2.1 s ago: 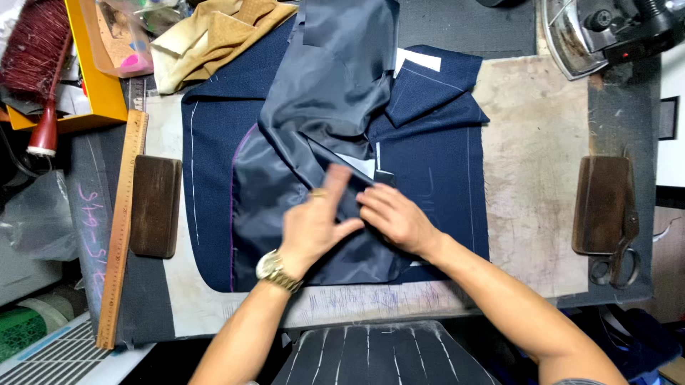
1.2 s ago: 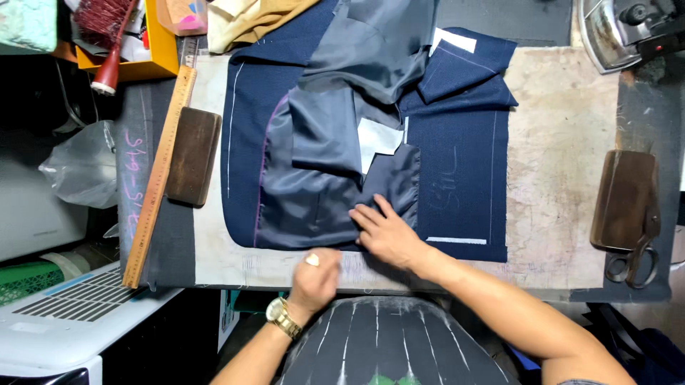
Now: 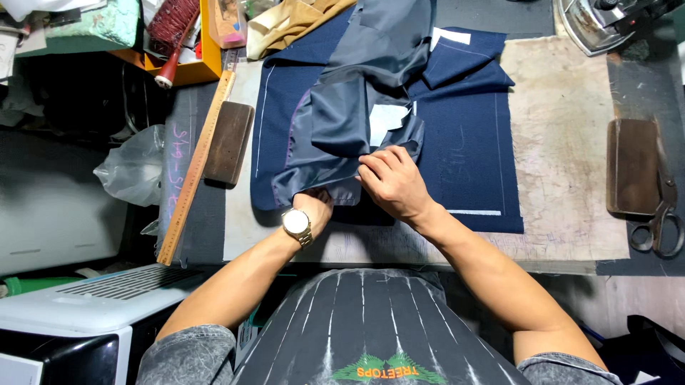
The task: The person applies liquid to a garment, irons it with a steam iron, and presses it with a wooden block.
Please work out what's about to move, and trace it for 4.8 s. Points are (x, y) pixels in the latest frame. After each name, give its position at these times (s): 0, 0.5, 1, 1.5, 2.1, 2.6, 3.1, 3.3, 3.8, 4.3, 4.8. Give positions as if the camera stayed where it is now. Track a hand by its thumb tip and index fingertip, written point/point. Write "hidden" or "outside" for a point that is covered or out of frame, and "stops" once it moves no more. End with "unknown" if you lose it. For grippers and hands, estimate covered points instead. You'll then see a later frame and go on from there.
navy jacket with gray lining: (377, 118) (377, 116) (376, 115) (383, 100) (381, 113) (381, 113) (381, 113) (381, 113) (381, 113) (382, 120) (379, 120)
left hand: (322, 203)/(320, 212) (328, 231)/(327, 236) (332, 208)/(334, 203) (360, 134)/(360, 120) (379, 207)/(377, 181) (373, 196)/(382, 184) (418, 211)/(430, 193) (406, 223)/(418, 207) (434, 219)/(433, 207) (422, 212)/(426, 202) (403, 202)/(404, 197)
right hand: (357, 171)/(361, 170) (370, 216)/(380, 211) (389, 225)/(396, 212) (411, 144)/(414, 134) (425, 205)/(437, 193) (435, 226)/(434, 218) (429, 156)/(425, 144) (426, 146)/(426, 138) (425, 154)/(432, 138) (446, 173)/(442, 169) (449, 205)/(449, 201)

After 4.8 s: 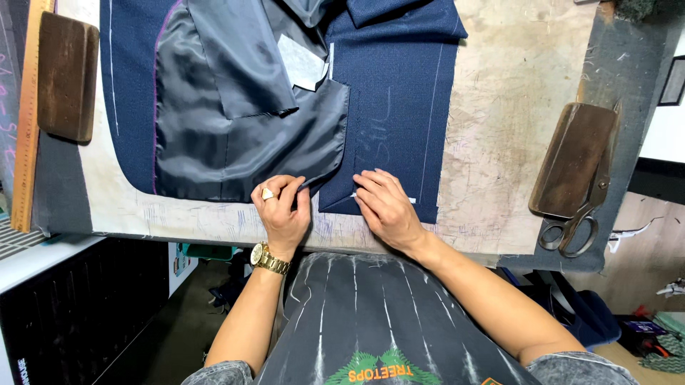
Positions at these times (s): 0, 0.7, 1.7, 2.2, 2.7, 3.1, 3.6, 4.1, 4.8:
navy jacket with gray lining: (286, 64) (282, 61) (283, 64) (285, 63) (286, 64) (288, 62) (288, 63) (286, 61) (281, 51)
left hand: (305, 184)/(306, 181) (334, 195)/(338, 173) (308, 202)/(312, 196) (318, 204)/(324, 206) (318, 204)/(323, 205) (319, 203)/(324, 202) (324, 202)/(330, 207) (321, 206)/(323, 196) (323, 207)/(331, 196)
right hand: (355, 198)/(355, 192) (378, 148)/(382, 137) (348, 190)/(355, 174) (337, 198)/(340, 170) (336, 197)/(342, 171) (339, 192)/(345, 170) (329, 204)/(324, 181) (333, 200)/(332, 193) (511, 143)/(541, 137)

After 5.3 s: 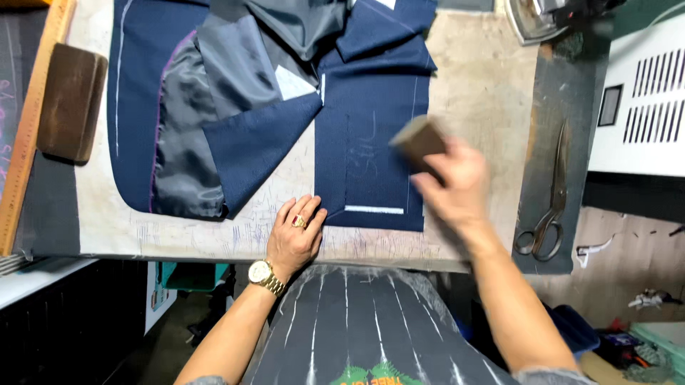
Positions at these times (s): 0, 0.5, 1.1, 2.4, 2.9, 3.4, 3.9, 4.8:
dark wooden block: (437, 171) (379, 142) (372, 135) stops
small brown liquid dauber: hidden hidden hidden hidden outside hidden hidden (317, 217)
left hand: (320, 223)/(326, 211) (319, 224)/(323, 211) (321, 230)/(324, 217) (335, 223)/(340, 210) outside outside (408, 45)/(381, 66) (326, 220)/(324, 222)
right hand: (408, 173)/(424, 163) (366, 167)/(369, 151) (334, 242)/(337, 237) (354, 241)/(352, 236) (354, 255)/(350, 242) (338, 236)/(329, 230) (358, 242)/(352, 234) (362, 253)/(357, 240)

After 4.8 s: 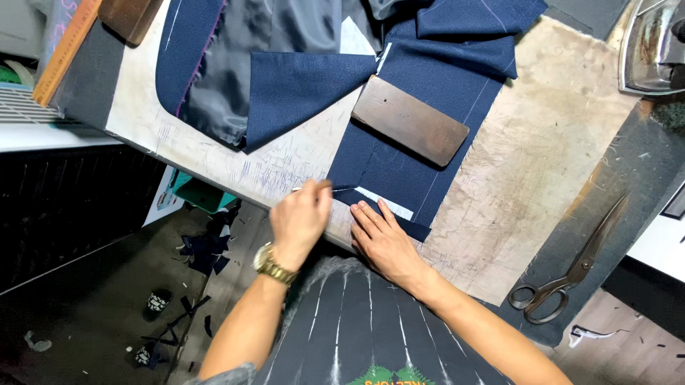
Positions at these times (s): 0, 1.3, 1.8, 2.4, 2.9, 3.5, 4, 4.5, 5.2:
long wooden ruler: (77, 30) (77, 30) (77, 30) outside outside (95, 12) (88, 22) stops
small brown liquid dauber: (324, 186) hidden outside stops
left hand: (329, 192)/(328, 193) (484, 46)/(463, 73) (445, 92)/(441, 91) (89, 54)/(93, 42) (104, 46)/(100, 15) (69, 46)/(60, 47) (101, 22)/(98, 4) outside outside
right hand: (351, 238)/(351, 224) (361, 239)/(365, 226) (365, 231)/(370, 223) (355, 222)/(359, 214) (373, 219)/(382, 212) (370, 218)/(383, 204) (369, 217)/(383, 200) (356, 216)/(373, 206) (353, 228)/(373, 216)

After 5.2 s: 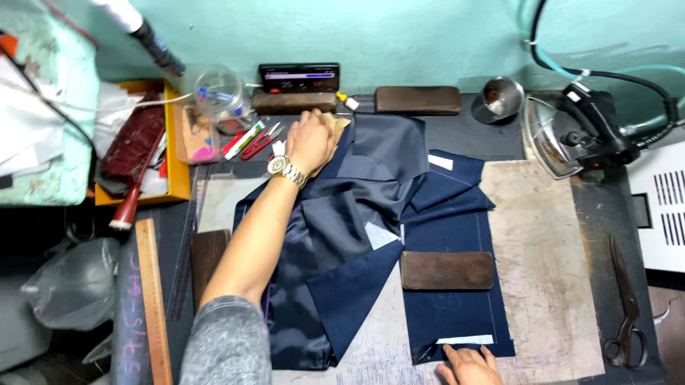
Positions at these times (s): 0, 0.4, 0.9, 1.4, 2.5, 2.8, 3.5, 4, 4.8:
tan cloth: (332, 134) (284, 146) (284, 146) (284, 146) hidden hidden hidden hidden hidden
steam iron: (578, 134) (578, 134) (578, 134) (578, 134) (579, 222) (578, 278) stops
thin metal pointed tool: hidden hidden hidden (405, 280) outside outside outside outside outside
left hand: (336, 138)/(325, 139) (344, 114)/(347, 123) (347, 108)/(350, 120) (398, 280)/(392, 279) outside outside (402, 373)/(404, 366) (399, 373)/(400, 366) (393, 371)/(393, 363)
right hand: (439, 367)/(446, 343) (434, 369)/(441, 346) (432, 373)/(438, 350) (484, 341)/(493, 319) (593, 211)/(601, 211) (584, 283)/(589, 275) (435, 369)/(430, 364) (431, 339)/(428, 320) (417, 342)/(412, 316)

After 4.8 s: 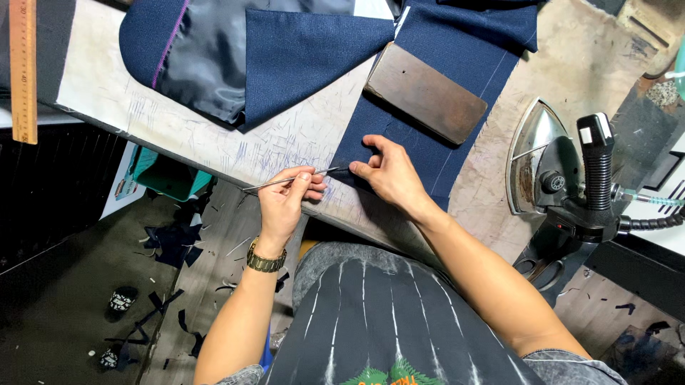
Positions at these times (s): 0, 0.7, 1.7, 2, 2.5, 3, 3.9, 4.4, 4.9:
steam iron: (563, 174) (563, 174) (563, 174) (563, 174) (563, 174) (563, 174) (380, 167) (341, 176) (391, 170)
thin metal pointed tool: (289, 180) (298, 183) (306, 190) (306, 191) (309, 193) (309, 197) (308, 205) (272, 253) (288, 207)
left hand: (309, 173)/(314, 169) (317, 178)/(323, 174) (321, 184)/(327, 180) (323, 183)/(328, 180) (326, 186)/(331, 181) (326, 190)/(331, 184) (327, 195)/(333, 189) (280, 245)/(286, 234) (298, 202)/(302, 194)
right hand: (351, 167)/(361, 145) (351, 199)/(349, 194) (356, 216)/(356, 208) (351, 211)/(355, 202) (353, 216)/(357, 210) (567, 159)/(594, 151) (354, 179)/(370, 157) (309, 210)/(327, 184) (372, 207)/(393, 179)

